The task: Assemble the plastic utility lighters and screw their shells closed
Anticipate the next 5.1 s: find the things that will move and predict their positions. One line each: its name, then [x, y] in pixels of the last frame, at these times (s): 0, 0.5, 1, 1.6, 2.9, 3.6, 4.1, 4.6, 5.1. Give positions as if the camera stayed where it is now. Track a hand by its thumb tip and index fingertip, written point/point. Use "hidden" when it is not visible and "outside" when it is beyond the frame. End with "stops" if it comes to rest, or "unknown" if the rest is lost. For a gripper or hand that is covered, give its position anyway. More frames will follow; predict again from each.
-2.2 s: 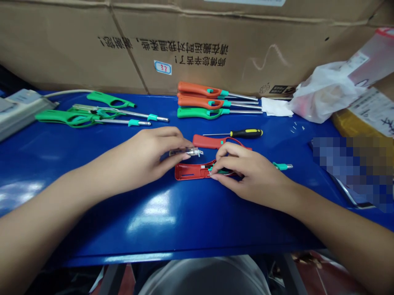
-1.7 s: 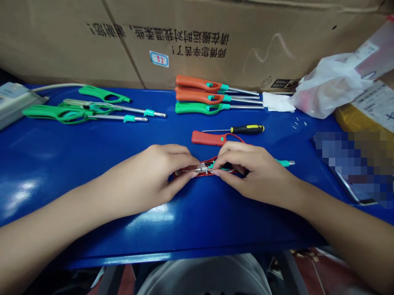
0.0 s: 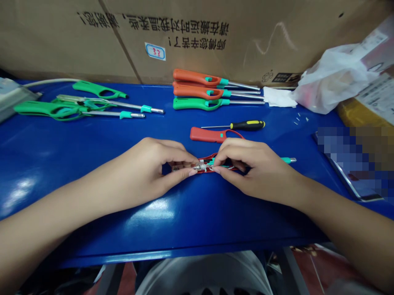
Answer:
clear fuel tank: [188, 167] [188, 167] [187, 168] [187, 169] [190, 169] [190, 169] [196, 165] stops

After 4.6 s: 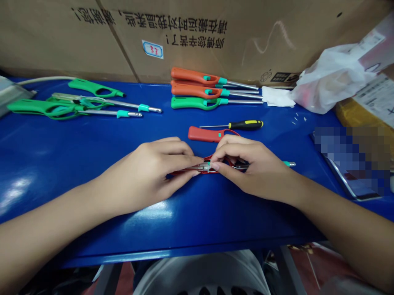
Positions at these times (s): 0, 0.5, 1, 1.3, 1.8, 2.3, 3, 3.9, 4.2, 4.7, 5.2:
red lighter shell cover: [211, 135] [211, 135] [211, 135] [211, 135] [211, 135] [211, 135] [211, 135] [214, 133] [206, 138] [203, 163] [203, 164]
left hand: [197, 171]/[209, 166] [196, 170]/[207, 165] [200, 171]/[206, 162] [199, 171]/[206, 158] [195, 176]/[202, 169] [200, 171]/[206, 164] [196, 165]/[206, 163] [197, 163]/[206, 142] [194, 152]/[199, 123] [193, 174]/[195, 163] [194, 175]/[196, 166]
right hand: [216, 164]/[212, 169] [217, 163]/[216, 169] [210, 170]/[205, 163] [205, 171]/[201, 167] [206, 171]/[201, 172] [209, 175]/[201, 167] [221, 148]/[218, 149] [239, 141]/[237, 144] [236, 148]/[234, 150] [227, 172]/[215, 150] [223, 174]/[217, 162]

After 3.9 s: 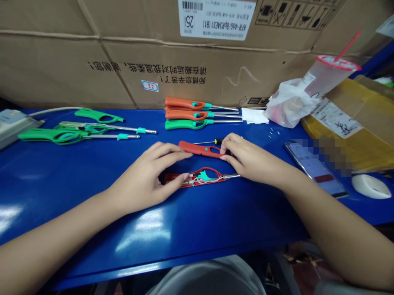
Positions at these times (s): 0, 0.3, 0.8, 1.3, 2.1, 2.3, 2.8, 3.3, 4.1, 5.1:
red lighter shell cover: [202, 150] [194, 154] [192, 176] stops
left hand: [187, 176]/[194, 158] [184, 167]/[187, 144] [184, 185]/[186, 177] [185, 187]/[187, 179] [189, 187]/[190, 179] [190, 186]/[191, 177] [190, 187]/[191, 178] [192, 187]/[193, 177] [192, 188]/[192, 179] [185, 188]/[186, 178]
right hand: [224, 155]/[223, 158] [219, 161]/[219, 163] [213, 182]/[202, 164] [211, 184]/[205, 174] [213, 183]/[207, 174] [213, 182]/[207, 175] [213, 180]/[209, 174] [217, 180]/[209, 172] [213, 181]/[210, 173] [212, 179]/[210, 173]

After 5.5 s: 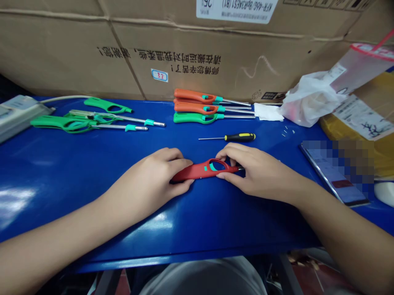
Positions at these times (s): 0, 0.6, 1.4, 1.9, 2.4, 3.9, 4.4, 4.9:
red lighter body with metal nozzle: [206, 175] [206, 174] [206, 175] [206, 171] [207, 168] [215, 164] [213, 157] [197, 140]
red lighter shell cover: [202, 169] [202, 169] [201, 170] [203, 166] [204, 165] [210, 161] [209, 154] [192, 138]
left hand: [190, 179]/[194, 167] [191, 180]/[193, 167] [190, 180]/[191, 169] [196, 174]/[195, 165] [195, 171]/[195, 170] [198, 173]/[207, 165] [197, 163]/[201, 158] [178, 133]/[174, 144]
right hand: [220, 174]/[218, 164] [219, 173]/[215, 165] [218, 175]/[214, 166] [218, 173]/[215, 166] [220, 171]/[218, 166] [219, 171]/[210, 162] [230, 163]/[229, 164] [259, 143]/[257, 141]

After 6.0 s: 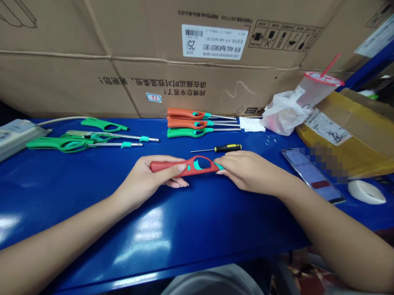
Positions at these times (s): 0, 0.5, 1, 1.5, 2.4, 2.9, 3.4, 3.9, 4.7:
red lighter body with metal nozzle: [192, 167] [191, 170] [193, 170] [189, 167] [198, 170] [197, 167] [199, 170] [203, 171] [210, 174]
left hand: [190, 167]/[188, 162] [190, 168]/[187, 165] [191, 169]/[189, 165] [188, 166]/[184, 161] [194, 176]/[193, 159] [191, 172]/[188, 154] [192, 175]/[190, 162] [189, 172]/[190, 167] [193, 186]/[195, 169]
right hand: [218, 171]/[216, 172] [219, 173]/[217, 174] [217, 177]/[216, 181] [217, 172]/[216, 170] [215, 168]/[213, 165] [218, 162]/[229, 174] [217, 163]/[230, 174] [221, 163]/[223, 169] [228, 153]/[225, 147]

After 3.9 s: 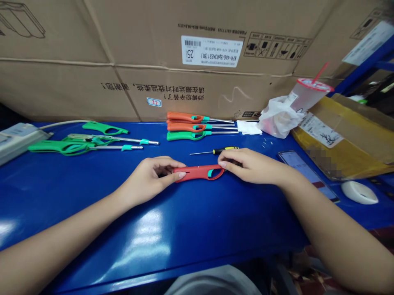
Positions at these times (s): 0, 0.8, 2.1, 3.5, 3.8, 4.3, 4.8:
red lighter body with metal nozzle: [202, 173] [209, 175] [213, 177] stops
black and yellow screwdriver: [220, 151] [222, 152] [279, 116] [224, 146] stops
left hand: [189, 174]/[189, 169] [192, 187]/[194, 170] [193, 187]/[198, 174] [192, 179]/[188, 178] [191, 179]/[188, 178] [190, 177]/[188, 178] [188, 175]/[186, 176]
right hand: [219, 165]/[222, 171] [226, 156]/[224, 150] [273, 109]/[283, 112] [234, 125]/[235, 134] [232, 126]/[233, 136] stops

